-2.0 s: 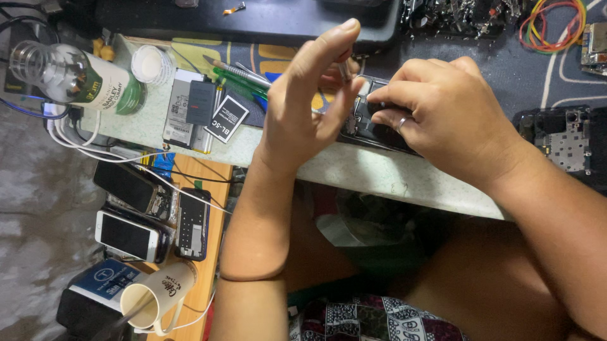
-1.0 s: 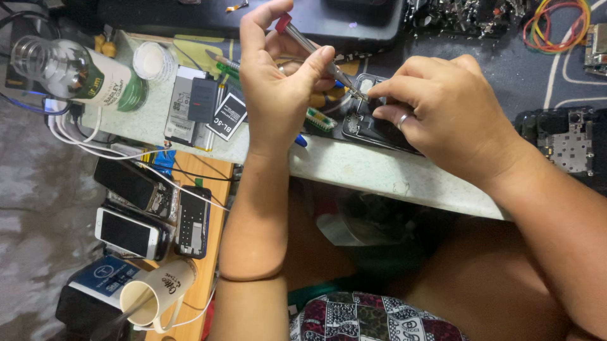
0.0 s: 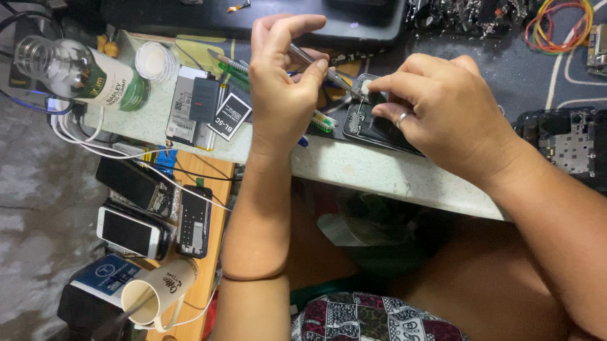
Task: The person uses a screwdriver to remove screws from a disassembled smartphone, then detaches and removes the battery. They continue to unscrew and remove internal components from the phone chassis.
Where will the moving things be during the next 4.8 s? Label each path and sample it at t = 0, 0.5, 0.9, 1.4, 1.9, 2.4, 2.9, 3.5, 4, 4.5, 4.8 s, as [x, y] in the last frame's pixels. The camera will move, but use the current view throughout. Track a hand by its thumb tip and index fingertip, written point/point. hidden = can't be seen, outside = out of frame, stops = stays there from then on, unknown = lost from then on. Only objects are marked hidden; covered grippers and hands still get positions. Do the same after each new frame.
silver precision screwdriver with red cap: [321, 66] [318, 67] [320, 62] [320, 62] [322, 53] [320, 58] [314, 54] [317, 60] [328, 59] stops
left hand: [321, 62]/[318, 24] [320, 62]/[313, 19] [322, 53]/[311, 28] [327, 50]/[311, 18] [318, 44]/[301, 21] [320, 48]/[303, 22] [295, 41]/[284, 33] [329, 51]/[322, 27] [344, 53]/[332, 20] [340, 54]/[327, 19] [341, 56]/[323, 21]
right hand: [378, 115]/[373, 92] [379, 114]/[374, 93] [383, 112]/[379, 67] [384, 109]/[382, 71] [386, 108]/[383, 67] [384, 108]/[380, 72] [376, 107]/[372, 76] [369, 109]/[362, 85] [368, 75]/[368, 75] [362, 77]/[364, 77] [352, 76]/[362, 71]

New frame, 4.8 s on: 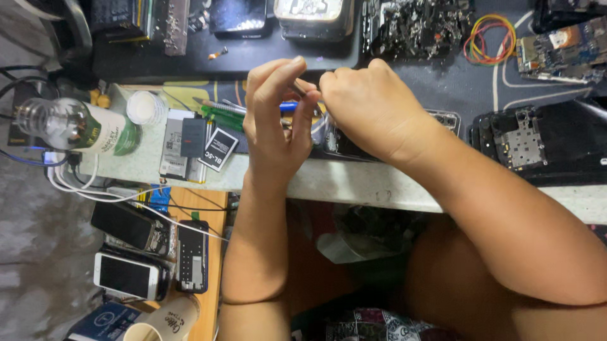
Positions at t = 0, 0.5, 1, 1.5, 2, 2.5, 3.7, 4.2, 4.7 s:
silver precision screwdriver with red cap: [299, 90] [291, 94] [295, 93] [297, 95] [306, 104] [312, 108] stops
left hand: [314, 87]/[294, 62] [303, 96]/[265, 60] [308, 97]/[263, 62] [312, 100]/[279, 71] [316, 107]/[291, 80] [319, 109]/[302, 85] [320, 107]/[302, 86] [336, 112]/[308, 84] [323, 107]/[304, 78]
right hand: [328, 102]/[336, 97] [339, 95]/[343, 90] [338, 97]/[341, 93] [378, 173]/[364, 116] [373, 168]/[363, 114] [372, 165]/[361, 114] stops

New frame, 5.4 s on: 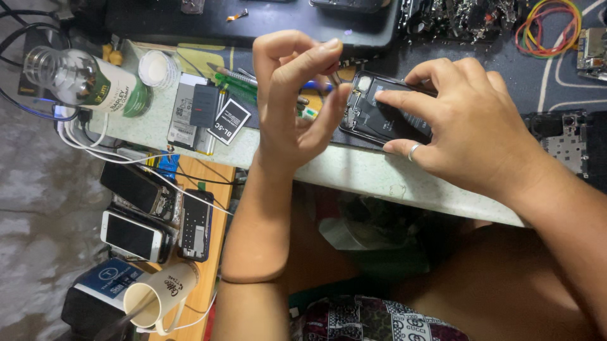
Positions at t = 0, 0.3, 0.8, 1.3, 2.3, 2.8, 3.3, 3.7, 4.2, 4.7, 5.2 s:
silver precision screwdriver with red cap: [336, 81] [337, 78] [336, 80] [334, 81] [316, 74] [318, 76] [315, 78] [317, 77] [329, 78] [343, 89] [336, 150]
left hand: [347, 79]/[331, 45] [346, 82]/[330, 41] [350, 81]/[331, 43] [351, 84]/[326, 42] [335, 87]/[282, 33] [338, 87]/[284, 34] [332, 89]/[277, 40] [336, 82]/[295, 41] [351, 81]/[319, 42] [363, 87]/[350, 61] [347, 159]/[342, 157]
right hand: [390, 151]/[383, 98] [390, 151]/[383, 99] [389, 151]/[383, 99] [390, 152]/[384, 99] [364, 114]/[369, 107] [351, 103]/[355, 94] [356, 115]/[358, 100] [369, 100]/[368, 79] [373, 101]/[372, 87] [375, 105]/[374, 89] [391, 101]/[377, 85]

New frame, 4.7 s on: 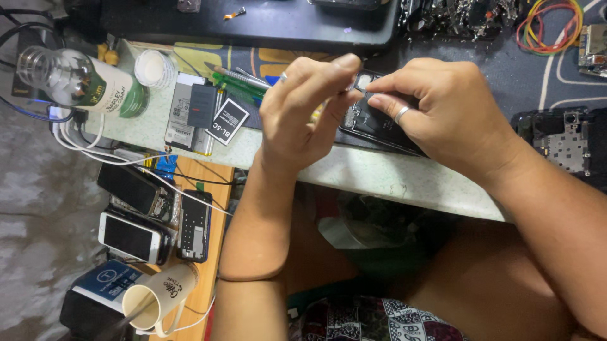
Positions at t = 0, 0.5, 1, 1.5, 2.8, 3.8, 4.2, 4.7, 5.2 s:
silver precision screwdriver with red cap: [344, 87] [337, 149] [328, 145] [329, 141] [325, 133] [331, 126] [301, 123] [305, 145] [302, 140]
left hand: [365, 85]/[352, 57] [347, 158]/[342, 157] [336, 164]/[327, 162] [329, 158]/[326, 161] [324, 141]/[323, 143] [329, 140]/[330, 143] [309, 129]/[284, 122] [316, 150]/[283, 130] [313, 144]/[282, 126]
right hand: [375, 103]/[374, 87] [392, 98]/[378, 82] [390, 100]/[377, 82] [389, 105]/[377, 85] [387, 105]/[375, 86] [387, 109]/[377, 89] [372, 140]/[370, 112] [376, 121]/[381, 113] [383, 118]/[383, 108]

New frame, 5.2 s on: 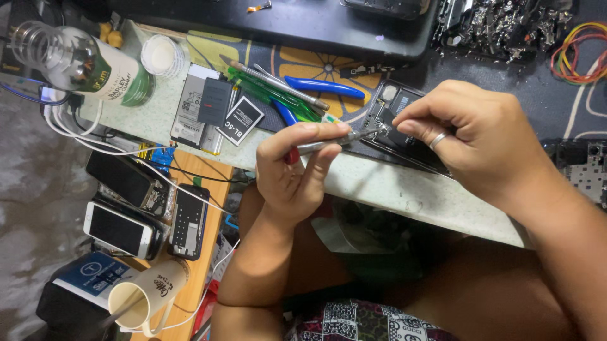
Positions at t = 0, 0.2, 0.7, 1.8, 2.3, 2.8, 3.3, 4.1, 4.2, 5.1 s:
silver precision screwdriver with red cap: [327, 143] [321, 139] [344, 170] [324, 116] [326, 119] [338, 127] [334, 120] [358, 121] [363, 121] [364, 123]
opened smartphone chassis with black battery: [436, 134] [435, 132] [436, 135] [435, 143] [432, 141] [433, 139] [439, 138] [440, 138] [442, 137] [444, 150]
left hand: [336, 148]/[309, 128] [327, 145]/[289, 120] [339, 177]/[312, 170] [337, 118]/[298, 85] [340, 124]/[313, 88] [353, 134]/[324, 103] [359, 131]/[317, 86] [374, 129]/[354, 100] [372, 130]/[356, 104] [391, 131]/[366, 94]
right hand: [407, 127]/[407, 117] [403, 154]/[414, 100] [399, 169]/[403, 91] [445, 112]/[435, 90] [437, 114]/[437, 92] [415, 176]/[426, 91] [422, 175]/[432, 91] [423, 172]/[429, 88] [424, 172]/[428, 86] [413, 176]/[421, 92]

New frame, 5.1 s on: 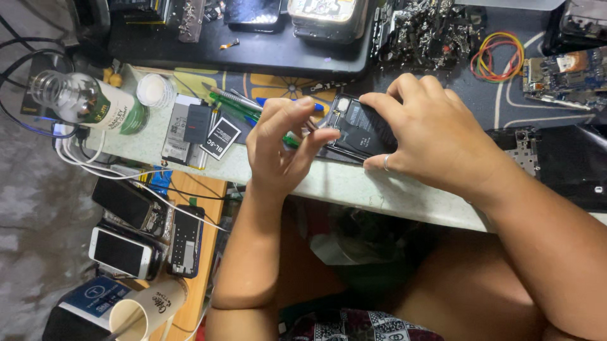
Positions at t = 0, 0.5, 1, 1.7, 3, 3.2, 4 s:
silver precision screwdriver with red cap: [312, 124] [310, 122] [303, 124] [302, 125] [295, 124] stops
opened smartphone chassis with black battery: [391, 144] [390, 147] [386, 145] [386, 145] [383, 138] stops
left hand: [339, 130]/[306, 99] [320, 122]/[304, 99] [309, 125]/[295, 106] [312, 129]/[290, 104] [313, 126]/[281, 99] [312, 127]/[277, 97] [309, 125]/[269, 100]
right hand: [371, 170]/[366, 99] [370, 173]/[365, 101] [368, 168]/[363, 98] [368, 168]/[364, 98] [358, 127]/[361, 125] [339, 126]/[342, 121] [328, 132]/[333, 123]

